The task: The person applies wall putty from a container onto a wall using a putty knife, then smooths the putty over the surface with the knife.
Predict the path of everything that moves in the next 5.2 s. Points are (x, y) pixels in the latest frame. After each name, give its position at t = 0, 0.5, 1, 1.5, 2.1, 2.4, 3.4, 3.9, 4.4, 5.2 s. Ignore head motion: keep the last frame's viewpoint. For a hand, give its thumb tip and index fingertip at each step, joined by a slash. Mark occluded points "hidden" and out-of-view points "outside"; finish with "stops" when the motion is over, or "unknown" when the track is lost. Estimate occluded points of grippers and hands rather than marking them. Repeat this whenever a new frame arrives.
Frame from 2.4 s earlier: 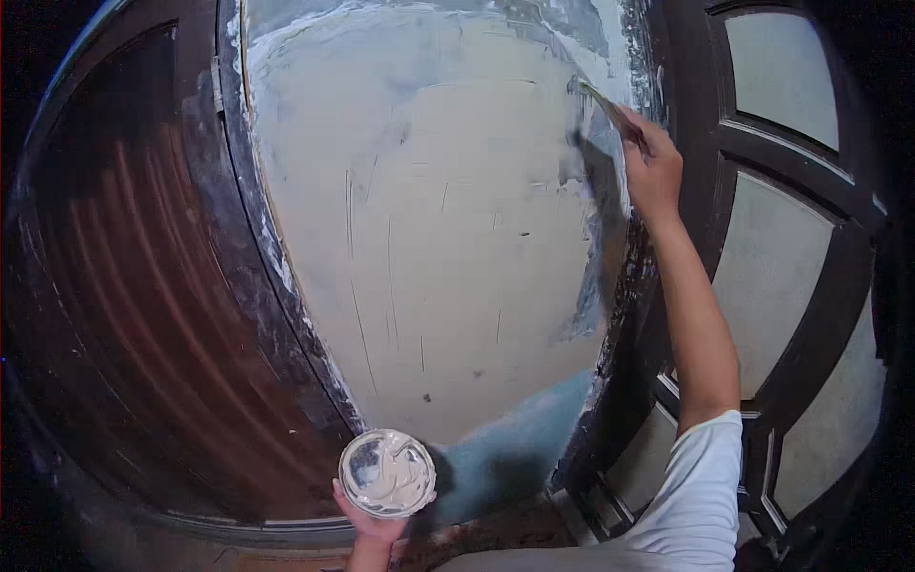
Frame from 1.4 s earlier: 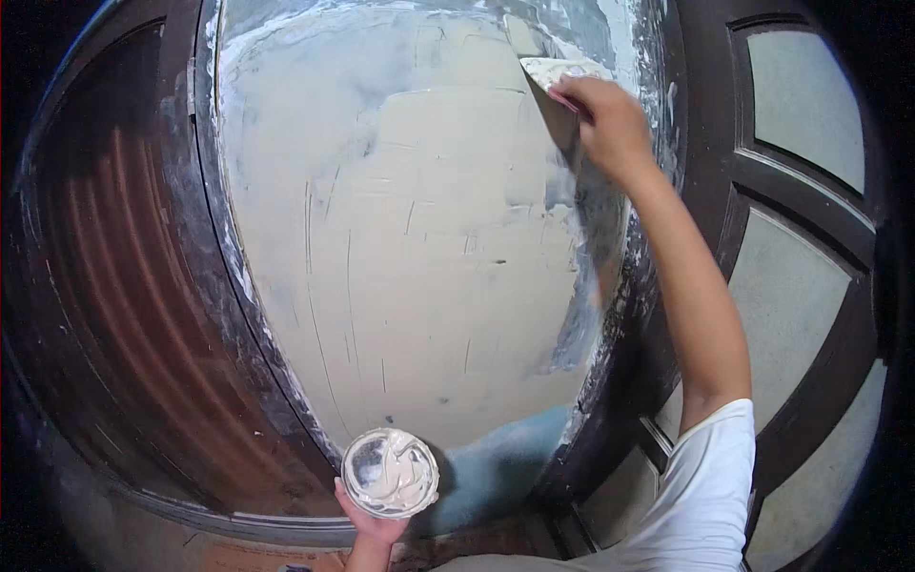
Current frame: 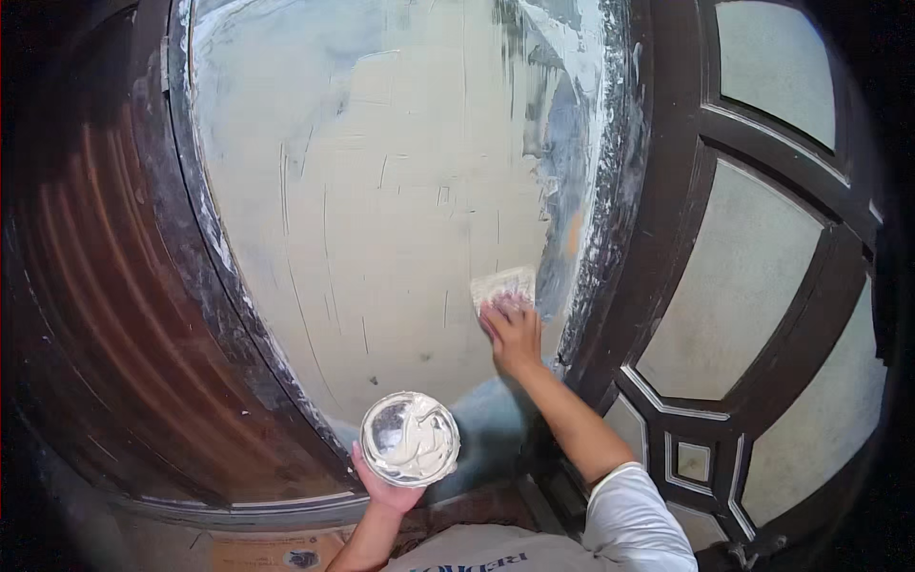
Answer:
round container of putty: (409, 439) (399, 440) (392, 444) (392, 445) (391, 447) (399, 448) (401, 451) (399, 458) (413, 439) (414, 432)
red putty knife: (503, 296) (502, 56) (479, 271) (519, 206) (455, 351) (493, 354) (512, 295) (501, 365) (495, 365) (465, 395)
left hand: (352, 443)/(402, 414) (347, 451)/(387, 417) (348, 461)/(378, 422) unknown
right hand: (493, 322)/(487, 306) (505, 98)/(487, 67) (471, 299)/(463, 281) (515, 235)/(514, 216) (450, 369)/(443, 357) (499, 376)/(488, 360) (513, 325)/(500, 308) (500, 382)/(487, 371) (512, 366)/(505, 356) (479, 406)/(467, 392)

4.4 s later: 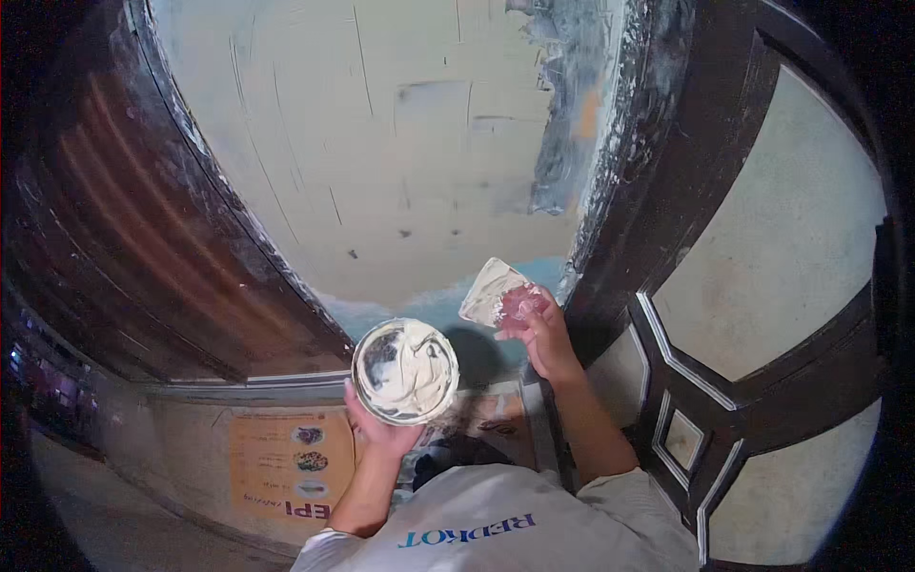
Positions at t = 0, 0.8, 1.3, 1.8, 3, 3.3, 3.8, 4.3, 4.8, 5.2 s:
round container of putty: (405, 372) (406, 375) (408, 376) (406, 373) (406, 392) (415, 393) (422, 392) (416, 391) (404, 386) (390, 387)
red putty knife: (500, 297) (464, 334) (476, 336) (500, 349) (471, 372) (479, 359) (490, 353) (497, 350) (509, 311) (484, 285)
left hand: (345, 380)/(391, 348) (339, 382)/(394, 345) (341, 380)/(396, 347) (347, 404)/(384, 358) (392, 429)/(411, 380) (391, 435)/(411, 389) (381, 427)/(402, 383) (362, 420)/(397, 373) (353, 413)/(389, 367) (350, 421)/(368, 371)
right hand: (519, 305)/(513, 288) (476, 351)/(467, 330) (497, 355)/(480, 336) (516, 344)/(520, 326) (489, 360)/(487, 335) (497, 352)/(495, 326) (503, 350)/(501, 332) (513, 341)/(512, 329) (532, 310)/(525, 293) (507, 282)/(498, 267)

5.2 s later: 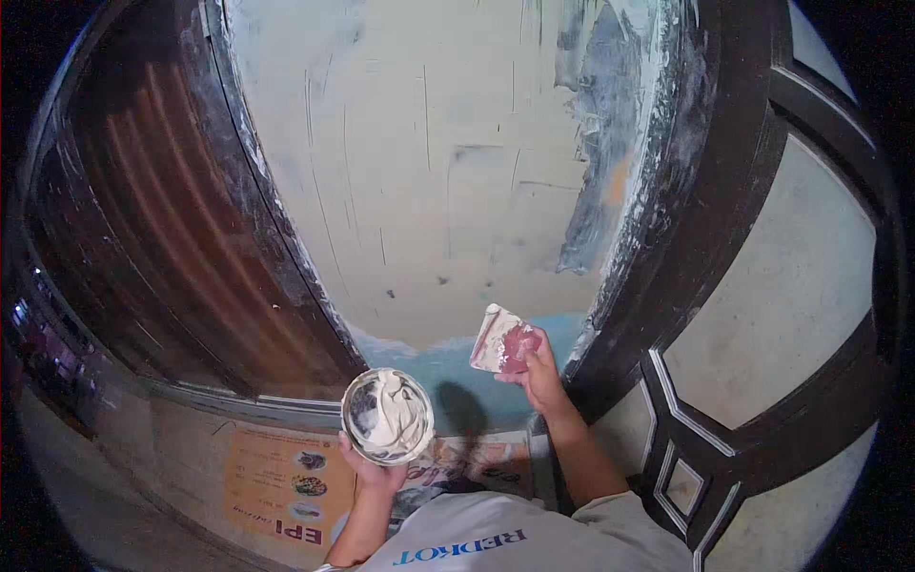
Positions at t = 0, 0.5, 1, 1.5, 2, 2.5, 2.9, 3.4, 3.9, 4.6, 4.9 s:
round container of putty: (387, 416) (388, 417) (384, 417) (384, 419) (382, 423) (378, 424) (375, 424) (371, 424) (373, 425) (371, 426) (366, 428)
red putty knife: (505, 342) (581, 176) (571, 200) (520, 336) (524, 267) (556, 290) (516, 287) (575, 242) (467, 341) (470, 257) (457, 369)
right hand: (527, 339)/(522, 326) (572, 225)/(563, 195) (562, 243)/(552, 217) (522, 351)/(514, 333) (510, 296)/(505, 273) (554, 317)/(553, 294) (508, 311)/(503, 289) (571, 267)/(576, 241) (465, 357)/(457, 336) (458, 290)/(448, 267) (461, 382)/(447, 369)

